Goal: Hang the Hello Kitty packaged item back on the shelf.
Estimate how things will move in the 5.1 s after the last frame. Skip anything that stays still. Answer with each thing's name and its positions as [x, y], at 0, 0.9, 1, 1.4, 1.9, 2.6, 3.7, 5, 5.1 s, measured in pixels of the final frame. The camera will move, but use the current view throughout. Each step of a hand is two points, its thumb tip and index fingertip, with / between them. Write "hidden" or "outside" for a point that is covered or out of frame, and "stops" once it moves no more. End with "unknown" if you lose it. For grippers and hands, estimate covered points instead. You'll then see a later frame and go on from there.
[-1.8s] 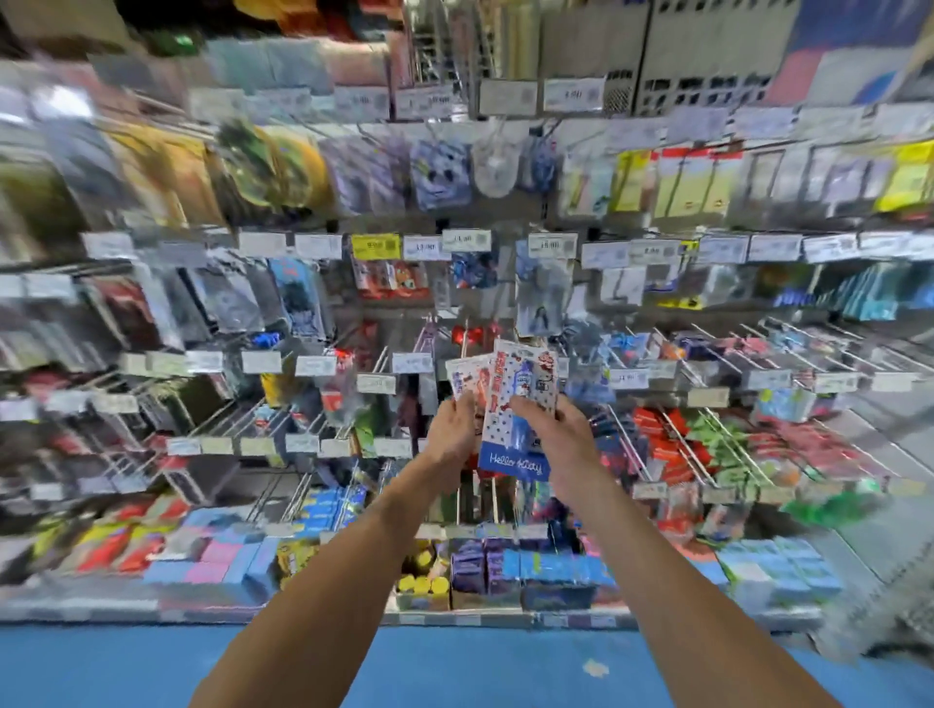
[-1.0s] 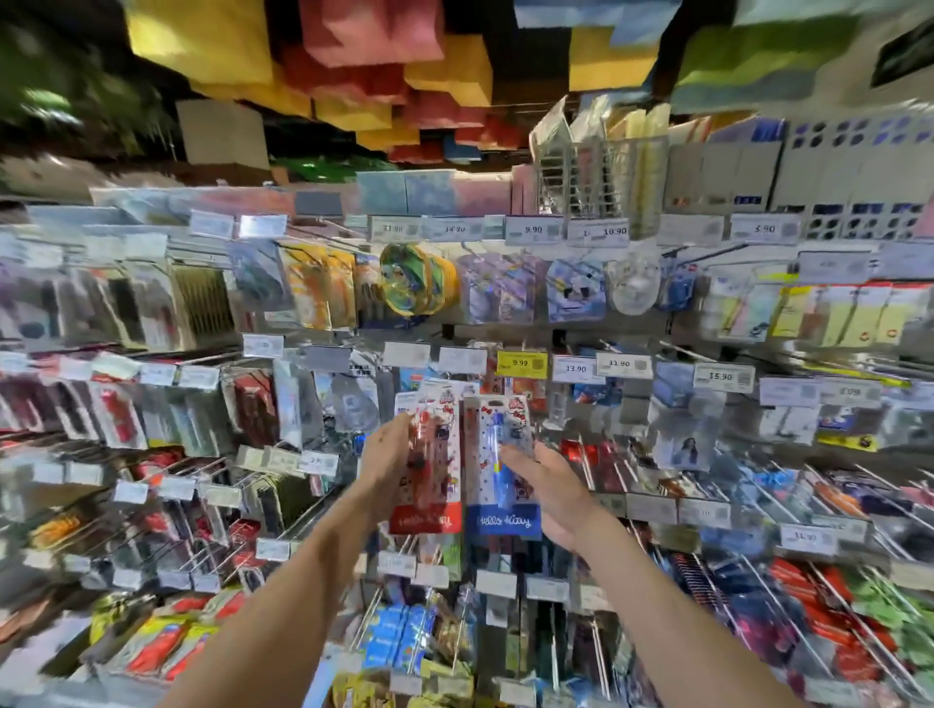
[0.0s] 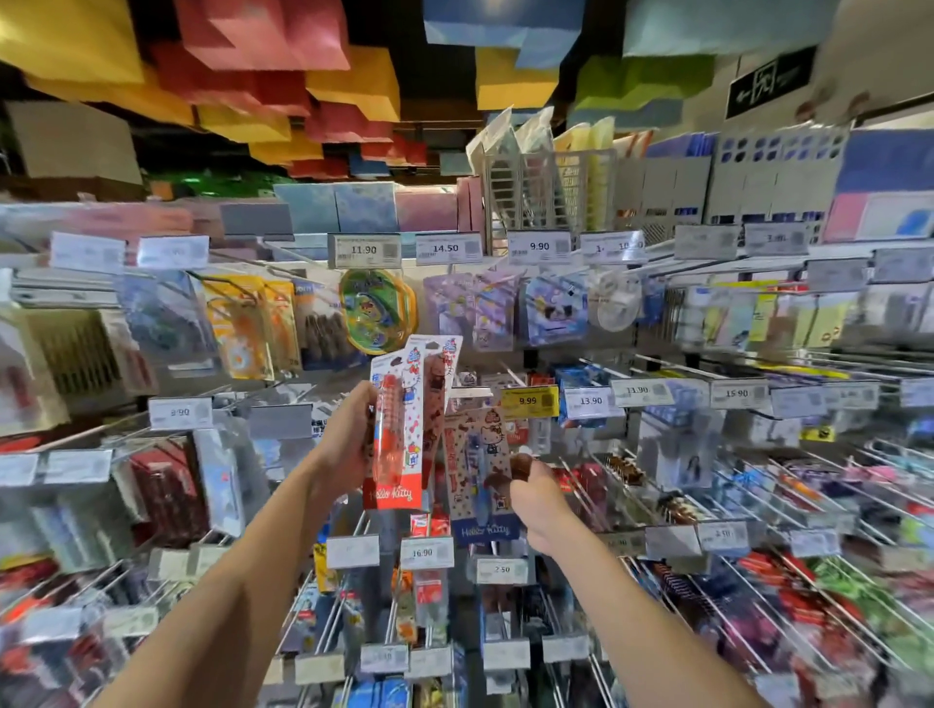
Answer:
blue Hello Kitty package: [480, 474] [469, 450] [470, 446] hidden hidden hidden hidden hidden hidden
red Hello Kitty package: [395, 434] [401, 412] [403, 413] [425, 436] [462, 457] [474, 466] hidden hidden hidden
red Hello Kitty package: [436, 387] [444, 373] [445, 374] [469, 389] [438, 385] [432, 400] [441, 407] [464, 450] [461, 450]
left hand: [386, 390]/[405, 413] [397, 383]/[412, 397] [396, 384]/[416, 400] [402, 408]/[409, 419] [400, 394]/[433, 397] [386, 424]/[430, 380] [409, 436]/[431, 370] [402, 388]/[420, 371] [400, 395]/[418, 384]
right hand: [510, 489]/[509, 465] [478, 444]/[492, 453] [486, 452]/[501, 452] [489, 392]/[475, 425] [462, 467]/[469, 451] [468, 474]/[483, 460] [431, 425]/[439, 415] [490, 474]/[485, 467] [492, 482]/[494, 471]

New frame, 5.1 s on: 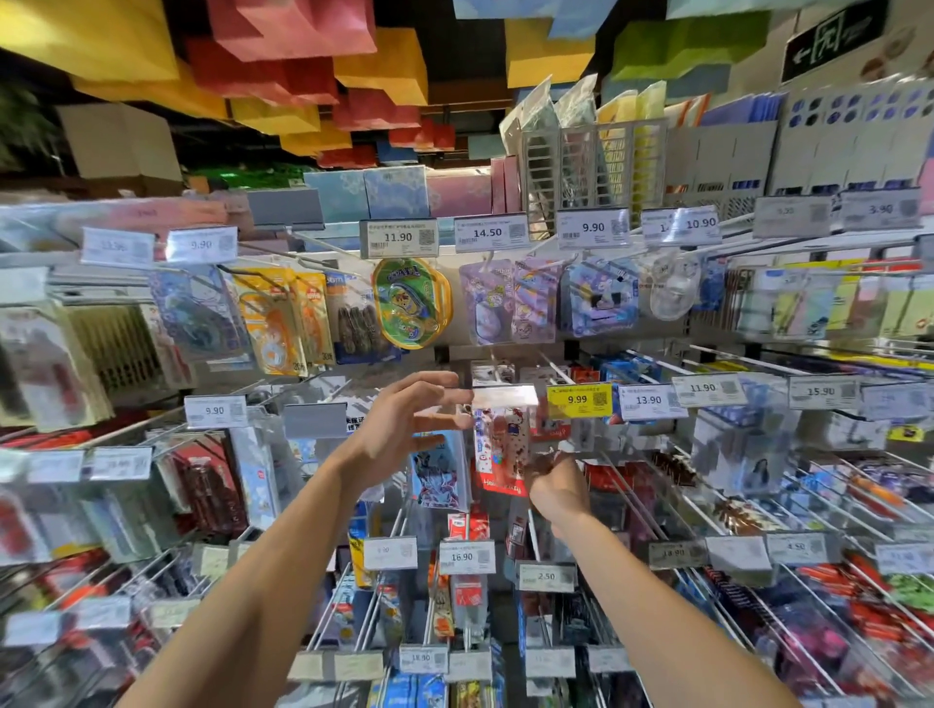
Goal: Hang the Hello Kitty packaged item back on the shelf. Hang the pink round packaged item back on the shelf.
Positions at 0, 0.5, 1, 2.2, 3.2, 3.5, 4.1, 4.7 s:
left hand: [440, 396]/[458, 383] [439, 527]/[443, 499] [373, 698]/[327, 664] unknown
right hand: [536, 484]/[538, 472] [509, 531]/[514, 495] [422, 659]/[403, 591] unknown

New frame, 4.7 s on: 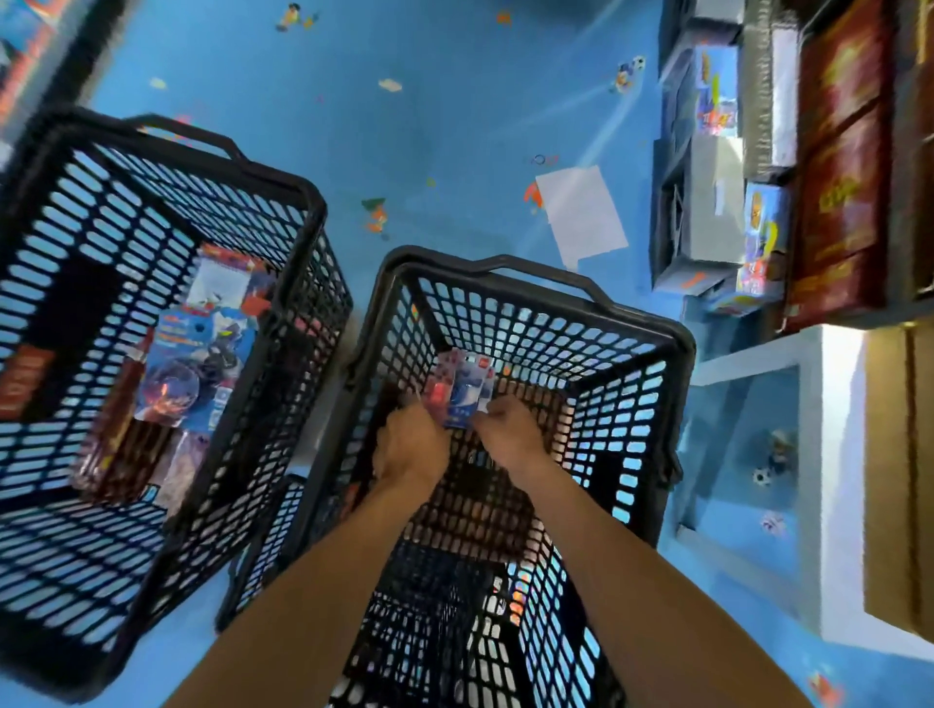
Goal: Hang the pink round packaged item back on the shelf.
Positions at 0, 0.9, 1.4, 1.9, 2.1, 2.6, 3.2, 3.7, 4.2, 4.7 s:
blue round correction tape package: [470, 390] [484, 382] [501, 393] [502, 399] [499, 407] [490, 445] [252, 699] outside hidden hidden
pink round correction tape packages: [441, 387] [454, 368] [475, 387] [469, 413] [460, 426] [447, 452] [210, 705] outside hidden hidden
left hand: [429, 415]/[416, 412] [466, 403]/[445, 364] [478, 385]/[478, 384] [483, 412]/[466, 402] [479, 427]/[469, 410] [480, 449]/[464, 428] outside/[208, 687] outside unknown
right hand: [472, 413]/[484, 411] [489, 409]/[475, 409] [507, 395]/[492, 400] [506, 400]/[490, 406] [503, 414]/[491, 419] [495, 452]/[483, 455] outside outside unknown

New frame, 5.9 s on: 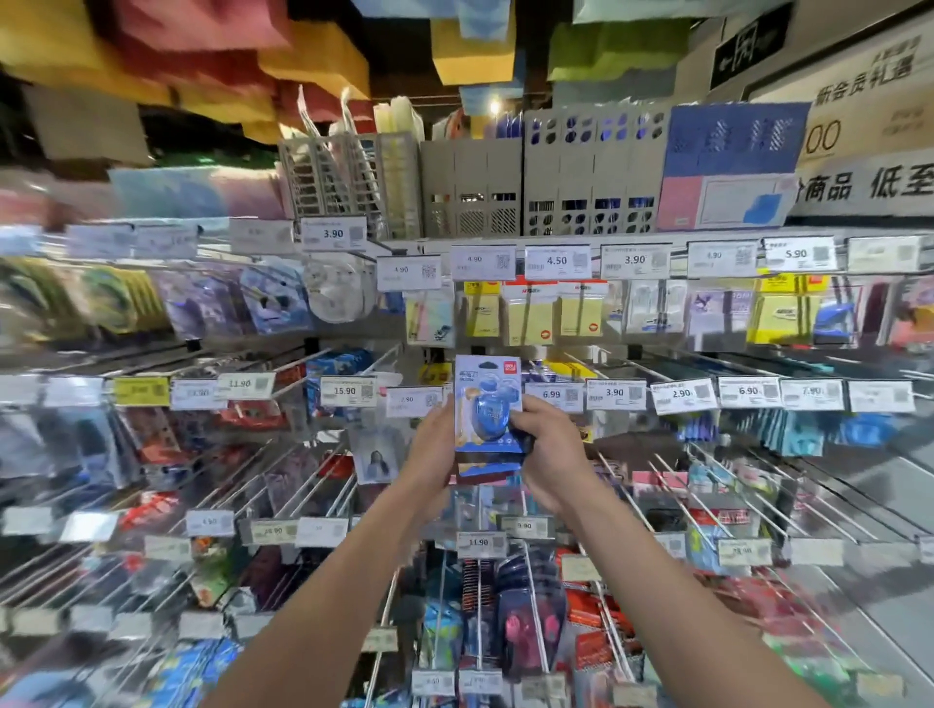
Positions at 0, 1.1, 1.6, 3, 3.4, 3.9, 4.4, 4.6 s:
blue round correction tape package: [487, 404] [338, 301] [344, 304] [364, 282] [340, 278] hidden hidden hidden
blue round correction tape package: hidden [261, 256] [272, 261] [252, 258] [277, 276] [280, 275] [349, 316] [355, 315]
pink round correction tape packages: hidden [277, 313] [270, 313] [278, 305] [293, 326] [276, 330] [286, 280] [294, 280]
hinged 3.90 price tag holder: [334, 234] [334, 234] [334, 234] [334, 234] [334, 234] [334, 234] [329, 215] [326, 208]
left hand: [473, 391]/[491, 400] [239, 224]/[267, 232] [268, 234]/[283, 240] [260, 236]/[279, 247] [277, 253]/[287, 263] [253, 230]/[294, 258] [281, 250]/[296, 244] [286, 258]/[299, 223]
right hand: [505, 421]/[482, 406] [355, 334]/[342, 334] [356, 341]/[347, 342] [371, 310]/[368, 319] [365, 282]/[360, 322] [289, 292]/[315, 304] [365, 335]/[376, 334] [366, 331]/[380, 319]

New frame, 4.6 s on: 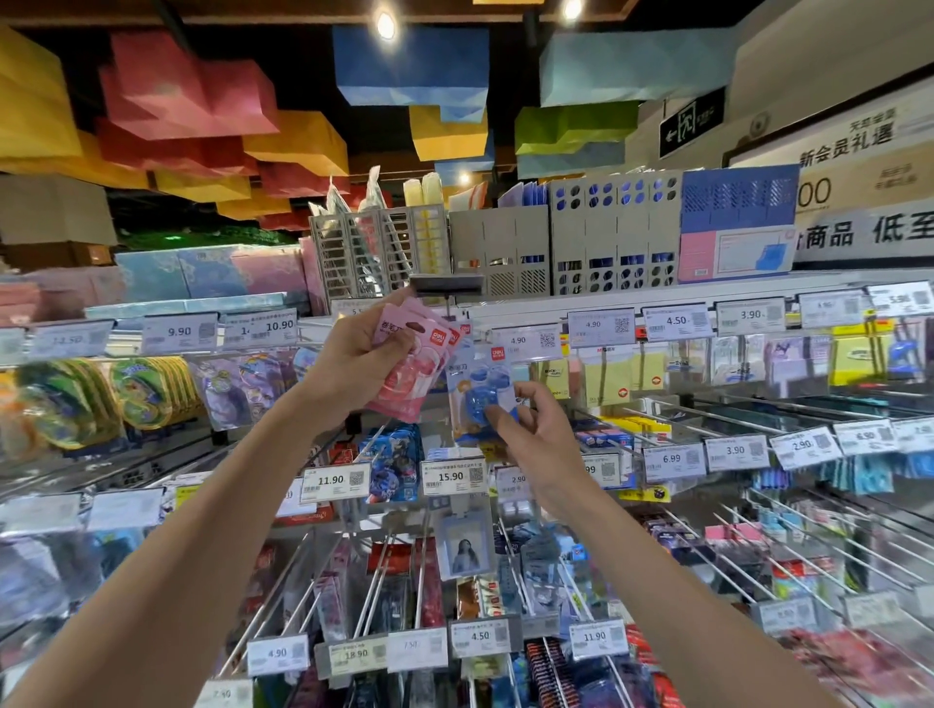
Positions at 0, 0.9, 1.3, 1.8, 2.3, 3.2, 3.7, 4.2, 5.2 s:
blue round correction tape package: [480, 393] [466, 344] [464, 352] [462, 350] hidden hidden hidden hidden hidden
pink round correction tape packages: [413, 361] [408, 370] [412, 370] [413, 369] [439, 378] [426, 370] [440, 355] [452, 349] [449, 356]
left hand: [408, 338]/[414, 300] [401, 347]/[412, 309] [409, 343]/[420, 320] [408, 343]/[419, 336] [381, 350]/[412, 310] [390, 363]/[416, 308] [408, 362]/[415, 289] [423, 362]/[419, 290] [421, 375]/[427, 303]
right hand: [492, 409]/[502, 395] [453, 367]/[464, 385] [461, 360]/[472, 380] [442, 370]/[440, 404] [455, 412]/[467, 400] [450, 363]/[467, 372] [446, 379]/[449, 395] [461, 379]/[464, 388] [460, 378]/[467, 396]

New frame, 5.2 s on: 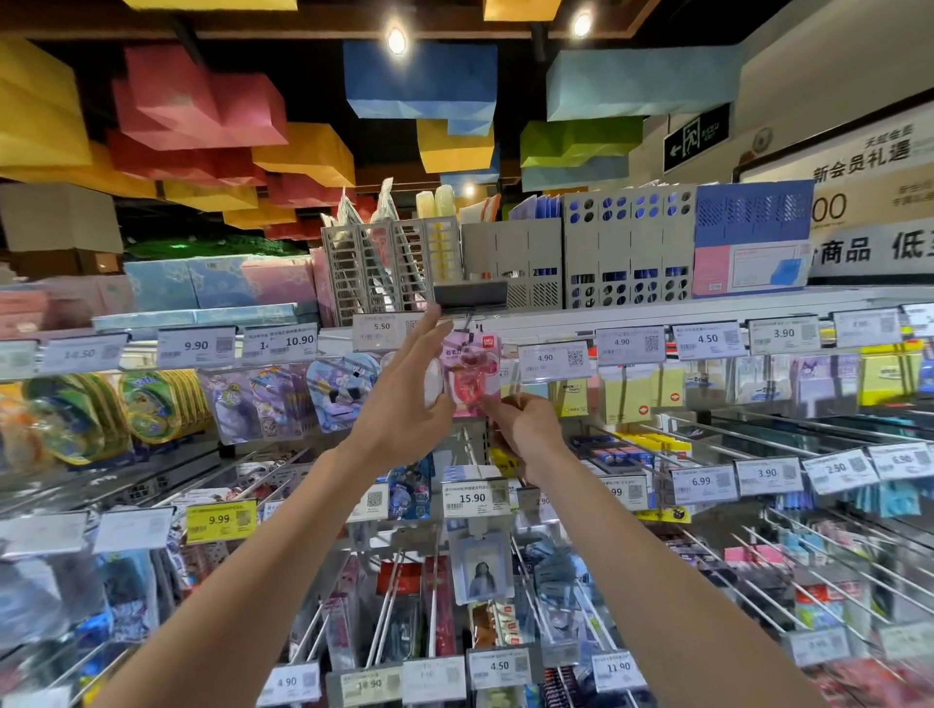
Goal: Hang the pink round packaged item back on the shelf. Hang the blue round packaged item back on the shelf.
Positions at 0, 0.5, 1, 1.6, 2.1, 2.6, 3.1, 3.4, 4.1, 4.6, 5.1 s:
hinged 3.90 price tag holder: [470, 295] [473, 321] [473, 321] hidden hidden hidden hidden hidden hidden hidden hidden
left hand: [445, 393]/[453, 319] [421, 477]/[432, 440] [354, 652]/[359, 625] unknown
right hand: [482, 396]/[490, 414] [468, 480]/[474, 468] [410, 665]/[394, 601] unknown

